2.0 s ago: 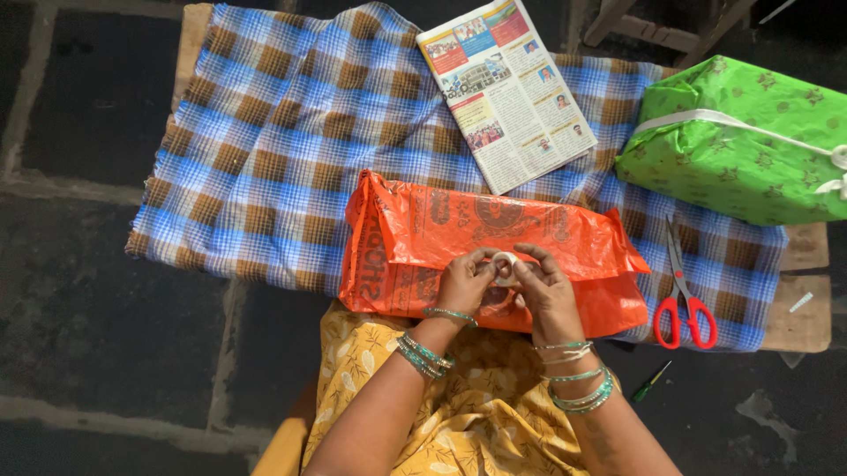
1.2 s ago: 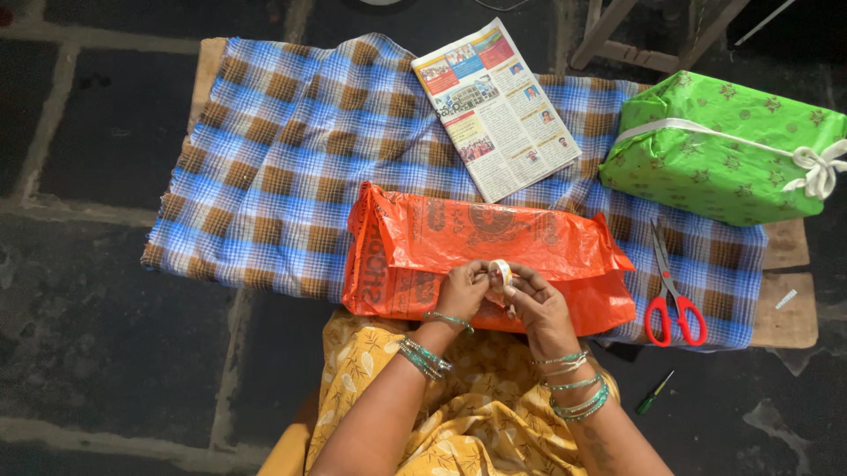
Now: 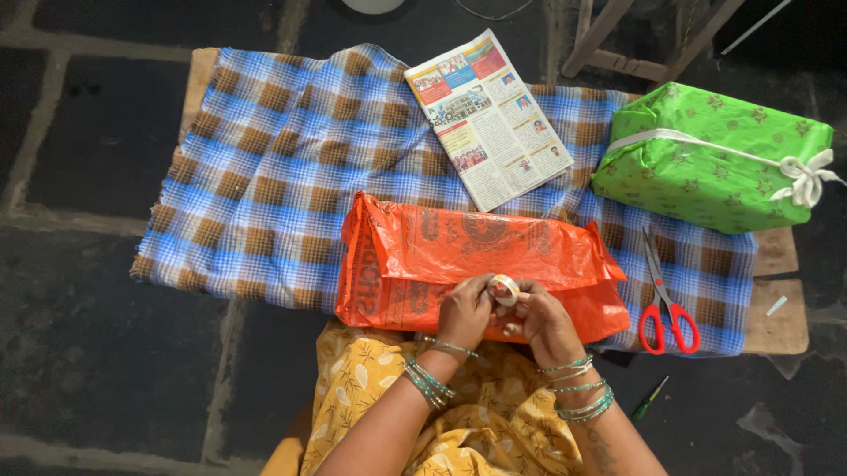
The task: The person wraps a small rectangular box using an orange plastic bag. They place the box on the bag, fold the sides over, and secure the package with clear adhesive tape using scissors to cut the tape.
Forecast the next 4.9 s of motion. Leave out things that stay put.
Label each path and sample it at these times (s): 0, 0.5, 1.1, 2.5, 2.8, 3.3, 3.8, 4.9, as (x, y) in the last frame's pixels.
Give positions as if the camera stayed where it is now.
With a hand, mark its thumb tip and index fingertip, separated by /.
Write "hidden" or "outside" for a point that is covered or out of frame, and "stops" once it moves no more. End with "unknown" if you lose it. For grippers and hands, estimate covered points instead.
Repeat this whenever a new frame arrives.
small roll of clear tape: (503, 290) (533, 294) (602, 355) (594, 462) (578, 444) (566, 439) (570, 428) (574, 410)
left hand: (487, 290)/(492, 273) (522, 304)/(517, 286) (585, 363)/(597, 355) outside/(583, 471) (548, 470)/(582, 459) (544, 454)/(575, 446) (548, 446)/(572, 442) (559, 457)/(575, 420)
right hand: (528, 291)/(512, 287) (560, 291)/(538, 289) (632, 355)/(601, 335) (633, 458)/(604, 417) (613, 439)/(589, 406) (604, 436)/(577, 404) (602, 427)/(577, 398) (606, 413)/(586, 379)

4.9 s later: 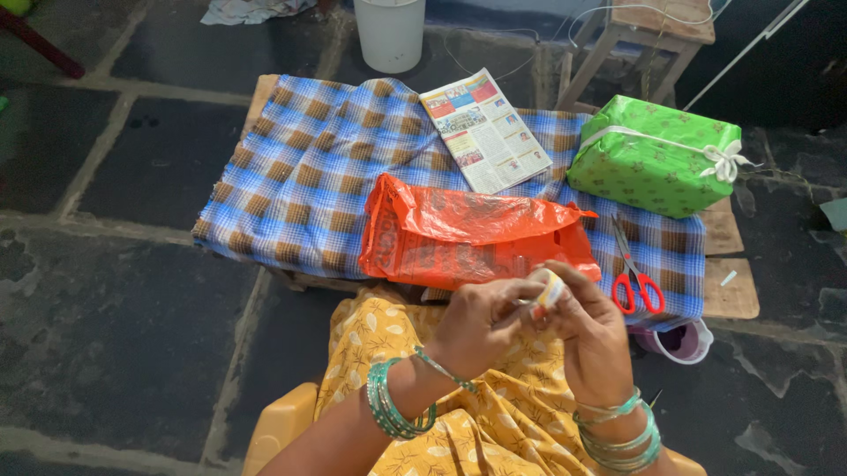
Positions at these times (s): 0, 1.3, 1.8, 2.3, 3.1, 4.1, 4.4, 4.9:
small roll of clear tape: (547, 287) (518, 273) (542, 284) (566, 284) (562, 239) (516, 263) (514, 272) (510, 253)
red-handled scissors: (630, 264) (630, 264) (630, 264) (630, 264) (629, 276) (606, 314) (604, 315) (650, 319)
left hand: (536, 313)/(546, 290) (498, 279)/(510, 276) (559, 311)/(561, 236) (573, 302)/(586, 278) (560, 260)/(572, 234) (523, 276)/(541, 246) (523, 286)/(543, 254) (520, 271)/(530, 210)
right hand: (570, 292)/(555, 271) (569, 296)/(571, 276) (575, 282)/(575, 264) (593, 274)/(592, 265) (626, 311)/(651, 308) (637, 350)/(626, 320) (635, 349)/(627, 323) (657, 333)/(652, 315)

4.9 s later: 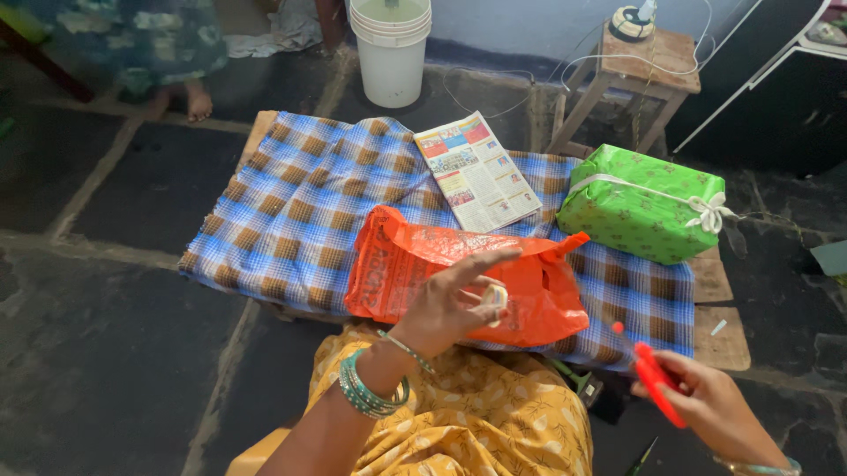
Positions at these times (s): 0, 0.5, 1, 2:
small roll of clear tape: (492, 299) (515, 311) (538, 321) (592, 297)
red-handled scissors: (641, 362) (624, 320) (621, 308) (621, 308)
cut strip of clear tape: (510, 259) (517, 262) (525, 274) (507, 301)
left hand: (505, 315)/(515, 254) (515, 320)/(515, 249) (537, 325)/(523, 262) (490, 286)/(496, 257)
right hand: (648, 377)/(643, 357) (623, 344)/(642, 331) (534, 344)/(542, 305) (528, 301)/(525, 299)

